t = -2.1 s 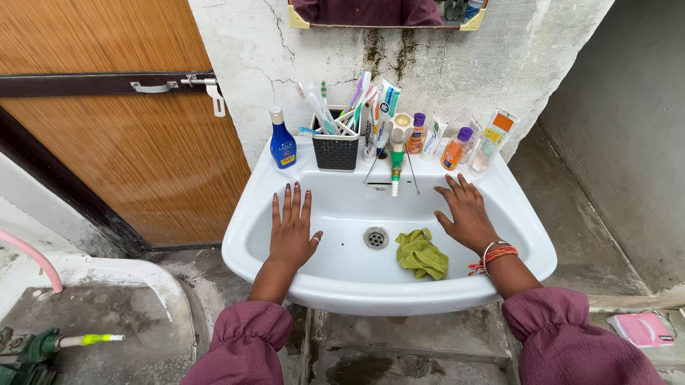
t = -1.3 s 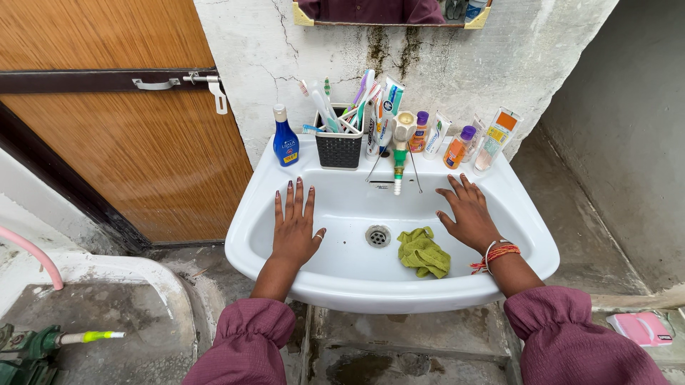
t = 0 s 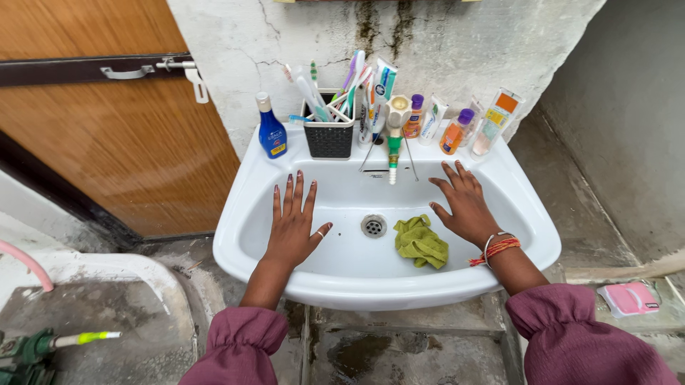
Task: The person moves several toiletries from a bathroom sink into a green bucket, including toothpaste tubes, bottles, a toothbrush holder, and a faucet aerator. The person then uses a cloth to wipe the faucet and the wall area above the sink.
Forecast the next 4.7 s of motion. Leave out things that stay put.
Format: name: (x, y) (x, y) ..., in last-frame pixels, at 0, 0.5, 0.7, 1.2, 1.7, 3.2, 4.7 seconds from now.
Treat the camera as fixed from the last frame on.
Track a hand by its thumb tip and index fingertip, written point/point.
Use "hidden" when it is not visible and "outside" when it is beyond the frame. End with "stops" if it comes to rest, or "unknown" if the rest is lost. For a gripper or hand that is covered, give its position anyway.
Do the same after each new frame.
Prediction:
white tube with orange and yellow label: (493, 123) (493, 123) (493, 123) (493, 123) (493, 123) (390, 152) outside
left hand: (330, 226)/(313, 181) (343, 222)/(321, 175) (356, 220)/(335, 174) (437, 130)/(416, 88) (464, 135)/(457, 90) (388, 148)/(392, 145) outside
right hand: (432, 206)/(432, 182) (433, 200)/(432, 177) (439, 196)/(435, 178) (466, 165)/(460, 154) (526, 96)/(571, 76) (412, 222)/(407, 202) outside

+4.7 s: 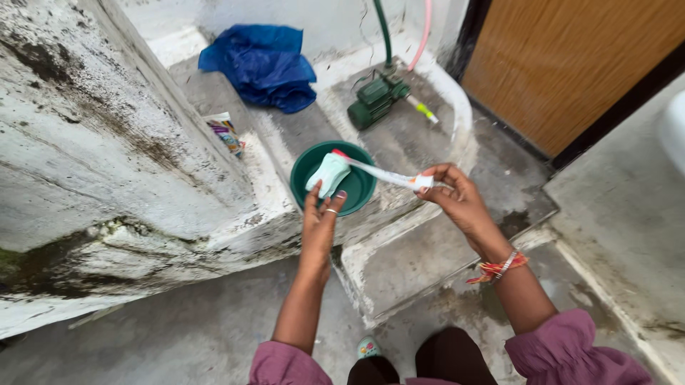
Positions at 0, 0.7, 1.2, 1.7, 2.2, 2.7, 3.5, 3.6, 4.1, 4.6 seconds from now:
white tube with orange and yellow label: (387, 175) (345, 202) (341, 196) (337, 189) stops
left hand: (342, 197)/(321, 181) (324, 220)/(316, 209) (364, 185)/(353, 169) (521, 226)/(506, 169) outside outside outside outside outside outside
right hand: (425, 194)/(426, 178) (348, 218)/(345, 202) (379, 193)/(373, 177) (594, 243)/(619, 208) outside outside outside outside outside outside

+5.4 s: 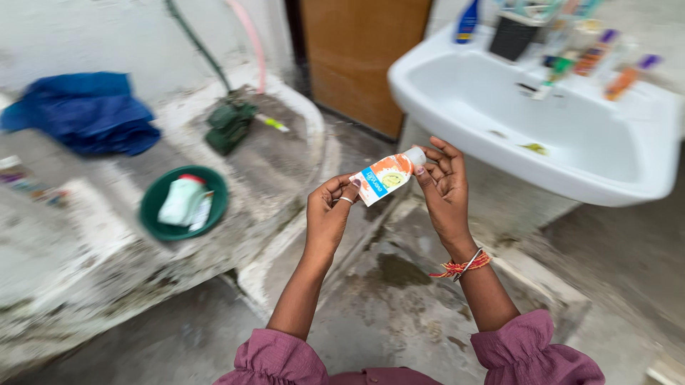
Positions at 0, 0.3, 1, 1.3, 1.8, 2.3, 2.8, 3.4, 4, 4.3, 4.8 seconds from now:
orange and white face scrub tube with blue label: (387, 175) (294, 193) (205, 175) (183, 175) (200, 186) (208, 195) (200, 199) stops
left hand: (354, 185)/(362, 178) (263, 207)/(261, 187) (182, 201)/(175, 184) (160, 192)/(150, 179) (156, 197)/(159, 194) (158, 181)/(163, 179) (202, 156)/(207, 154) (355, 161)/(352, 144) (484, 121)/(482, 83) (513, 92)/(515, 54) (528, 83)/(535, 47)
right hand: (418, 170)/(432, 140) (319, 183)/(330, 153) (227, 172)/(228, 137) (201, 172)/(193, 156) (198, 184)/(204, 178) (204, 200)/(207, 189) (231, 152)/(240, 134) (388, 157)/(413, 130) (533, 127)/(563, 107) (573, 90)/(603, 75) (587, 80)/(641, 61)

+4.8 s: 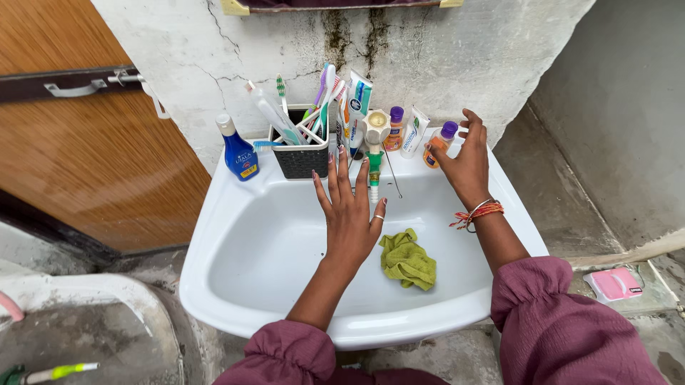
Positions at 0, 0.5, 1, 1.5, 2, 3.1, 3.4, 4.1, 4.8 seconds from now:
orange face wash bottle with purple cap: (439, 145) (441, 146) (436, 188) (353, 294) outside outside outside outside outside
left hand: (384, 201)/(364, 160) (416, 181)/(400, 144) (419, 201)/(410, 188) (328, 312)/(335, 287) outside outside outside outside outside
right hand: (429, 149)/(465, 113) (438, 151)/(449, 125) (447, 176)/(435, 162) (366, 267)/(345, 252) outside outside outside outside outside

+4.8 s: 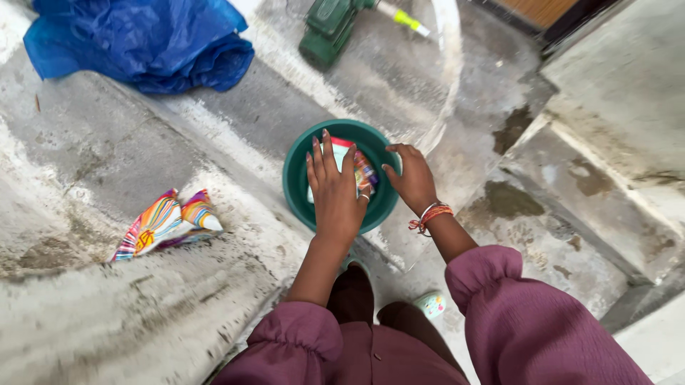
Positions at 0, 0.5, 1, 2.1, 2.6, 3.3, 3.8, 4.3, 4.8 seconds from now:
left hand: (366, 191)/(352, 146) (535, 229)/(553, 157) outside outside outside outside outside outside outside
right hand: (386, 167)/(389, 150) (596, 211)/(617, 193) outside outside outside outside outside outside outside

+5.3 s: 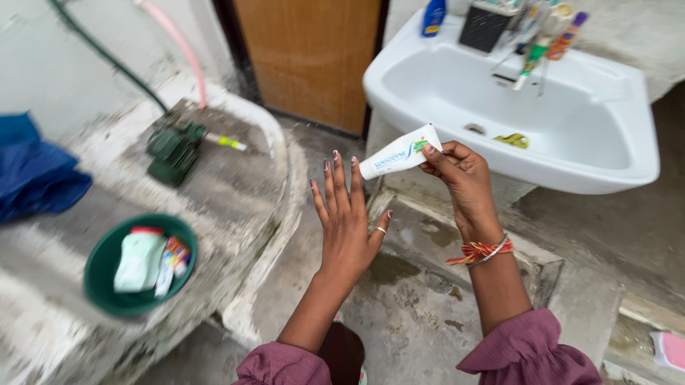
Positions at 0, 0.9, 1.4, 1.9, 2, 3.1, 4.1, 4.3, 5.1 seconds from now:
white Sensodyne toothpaste tube: (401, 153) (100, 209) (131, 237) (169, 264) (171, 265) (130, 319) hidden hidden hidden
left hand: (388, 213)/(349, 161) (145, 254)/(56, 238) (124, 270)/(67, 256) (126, 282)/(86, 266) (127, 283)/(87, 266) (344, 280)/(313, 218) (470, 152)/(467, 88) (485, 132)/(487, 71) (543, 78)/(552, 23)
right hand: (430, 149)/(427, 154) (136, 194)/(147, 192) (156, 233)/(161, 227) (192, 261)/(194, 247) (192, 261)/(197, 244) (356, 263)/(369, 220) (505, 136)/(532, 102) (517, 114)/(543, 79) (551, 52)/(568, 20)

